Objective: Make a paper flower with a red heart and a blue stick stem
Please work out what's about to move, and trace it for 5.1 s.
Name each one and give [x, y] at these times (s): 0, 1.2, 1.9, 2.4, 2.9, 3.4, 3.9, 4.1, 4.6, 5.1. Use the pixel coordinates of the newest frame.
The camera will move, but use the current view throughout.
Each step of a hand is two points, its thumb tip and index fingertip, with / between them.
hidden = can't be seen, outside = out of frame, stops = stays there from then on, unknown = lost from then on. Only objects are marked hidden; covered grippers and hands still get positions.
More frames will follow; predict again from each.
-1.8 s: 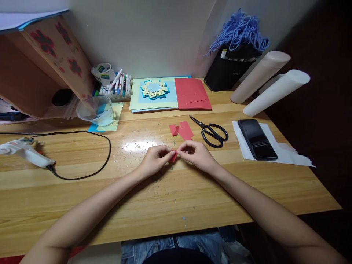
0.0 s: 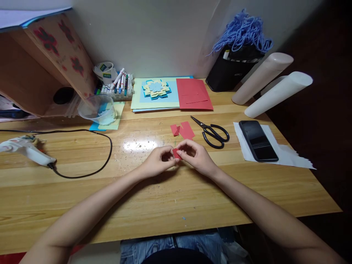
left hand: [180, 159]/[176, 161] [177, 152]/[177, 154] [177, 154]/[176, 157] [177, 152]/[175, 155] [176, 152]/[174, 155] [177, 153]/[173, 156] [176, 153]/[173, 155] [176, 155]/[172, 156] [177, 157]/[171, 159] [175, 151]/[174, 146]
right hand: [178, 152]/[177, 149] [182, 154]/[175, 151] [182, 156]/[176, 152] [182, 154]/[175, 152] [178, 153]/[178, 153] [175, 153]/[177, 154] [177, 153]/[180, 154] [175, 157]/[179, 157] [176, 156]/[179, 161] [175, 148]/[178, 153]

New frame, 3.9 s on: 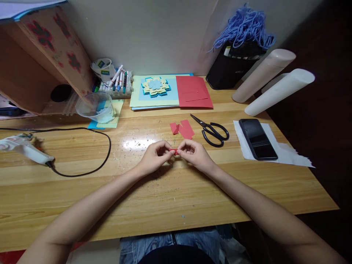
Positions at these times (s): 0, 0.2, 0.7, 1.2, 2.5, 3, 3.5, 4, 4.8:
small folded red paper piece: [174, 152] [173, 151] [174, 155] [172, 146] [15, 188] [31, 186] [38, 185] [37, 187] [35, 186]
white hot glue gun: [25, 146] [25, 146] [25, 146] [25, 146] [18, 156] [49, 165] [50, 169] [47, 171] [45, 172]
left hand: [175, 152]/[172, 153] [176, 153]/[171, 155] [176, 156]/[171, 157] [174, 150]/[174, 145] [7, 191]/[15, 188] [25, 186]/[32, 184] [32, 185]/[38, 183] [29, 185]/[38, 184] [28, 185]/[37, 184]
right hand: [176, 152]/[179, 153] [174, 156]/[179, 156] [175, 155]/[179, 159] [175, 147]/[178, 151] [33, 164]/[38, 161] [69, 171]/[73, 172] [70, 175]/[76, 176] stops

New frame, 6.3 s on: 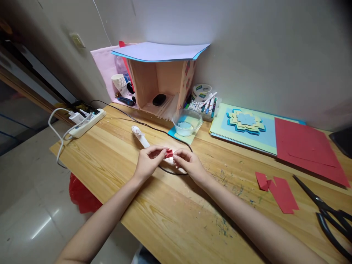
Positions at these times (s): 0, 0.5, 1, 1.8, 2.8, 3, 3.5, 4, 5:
small folded red paper piece: [169, 154] [168, 156] [168, 158] [171, 160] [171, 162] [170, 162] [123, 155] [125, 155] [129, 156]
white hot glue gun: [141, 137] [141, 137] [141, 137] [141, 137] [141, 137] [141, 137] [137, 137] [146, 149] [142, 153]
left hand: [167, 151]/[169, 150] [169, 154]/[166, 151] [169, 156]/[167, 150] [171, 158]/[170, 155] [171, 159]/[169, 158] [170, 159]/[167, 158] [124, 152]/[124, 152] [124, 153]/[124, 152] [128, 154]/[128, 153]
right hand: [173, 156]/[173, 158] [172, 160]/[172, 161] [172, 160]/[172, 161] [168, 164]/[170, 162] [173, 158]/[170, 161] [172, 158]/[169, 161] [136, 145]/[139, 140] [147, 157]/[148, 160] [144, 162]/[145, 165]

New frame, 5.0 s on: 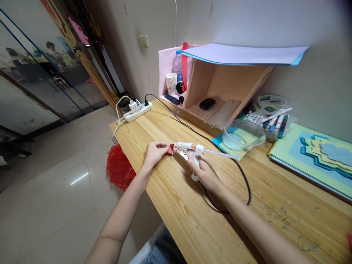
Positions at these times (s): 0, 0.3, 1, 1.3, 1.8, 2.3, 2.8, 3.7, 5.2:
small folded red paper piece: [171, 149] [171, 149] [170, 149] [170, 149] [170, 149] [170, 149] [168, 148] [268, 179] [266, 186]
white hot glue gun: [192, 151] [192, 151] [192, 152] [192, 151] [192, 152] [192, 152] [193, 138] [187, 135] [187, 135]
left hand: [171, 147]/[170, 146] [171, 147]/[170, 146] [171, 147]/[170, 146] [171, 147]/[170, 146] [171, 147]/[170, 146] [171, 146]/[169, 145] [168, 145]/[165, 144] [274, 177]/[263, 173] [275, 192]/[263, 192]
right hand: [189, 160]/[186, 163] [188, 160]/[186, 164] [189, 161]/[186, 164] [189, 161]/[186, 164] [189, 160]/[187, 165] [189, 160]/[186, 163] [188, 146]/[187, 150] [280, 183]/[273, 182] [276, 193]/[271, 190]

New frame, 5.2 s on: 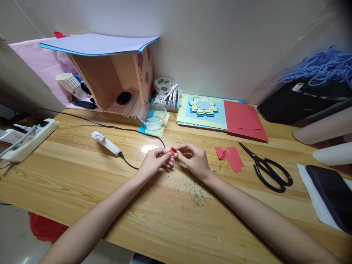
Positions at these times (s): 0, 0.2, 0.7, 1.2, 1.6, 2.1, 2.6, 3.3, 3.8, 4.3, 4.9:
small folded red paper piece: [173, 152] [172, 150] [171, 152] [171, 153] [170, 154] [170, 155] [171, 155] [171, 153] [171, 152] [172, 153] [155, 161]
left hand: [175, 153]/[174, 157] [174, 152]/[173, 153] [174, 154]/[173, 153] [176, 156]/[173, 156] [176, 158]/[171, 158] [174, 159]/[171, 160] [174, 158]/[172, 159] [170, 146]/[172, 158] [173, 152]/[173, 154] [171, 153]/[172, 153] [155, 160]/[157, 164]
right hand: [178, 152]/[177, 152] [178, 153]/[175, 153] [176, 155]/[174, 155] [174, 154]/[175, 152] [172, 156]/[172, 155] [173, 155]/[173, 157] [173, 155]/[173, 156] [177, 157]/[174, 156] [174, 154]/[174, 152] [176, 151]/[175, 153] [158, 160]/[158, 161]

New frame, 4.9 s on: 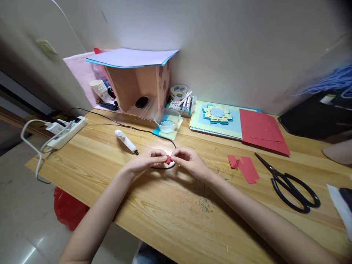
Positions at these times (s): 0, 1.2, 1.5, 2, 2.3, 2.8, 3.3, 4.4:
small folded red paper piece: [168, 160] [105, 151] stops
white hot glue gun: [126, 142] [129, 142] [127, 148] stops
left hand: [169, 159]/[170, 163] [105, 152]/[103, 153] [104, 152]/[104, 152] [105, 153]/[106, 152] [106, 155]/[104, 154] [106, 155]/[105, 154] [105, 155]/[104, 153] [101, 154]/[102, 153]
right hand: [172, 159]/[171, 160] [129, 151]/[131, 159] [126, 158]/[129, 165] [125, 159]/[127, 165] [126, 160]/[131, 167] [127, 160]/[132, 167] [127, 160]/[132, 167] [126, 162]/[130, 165]

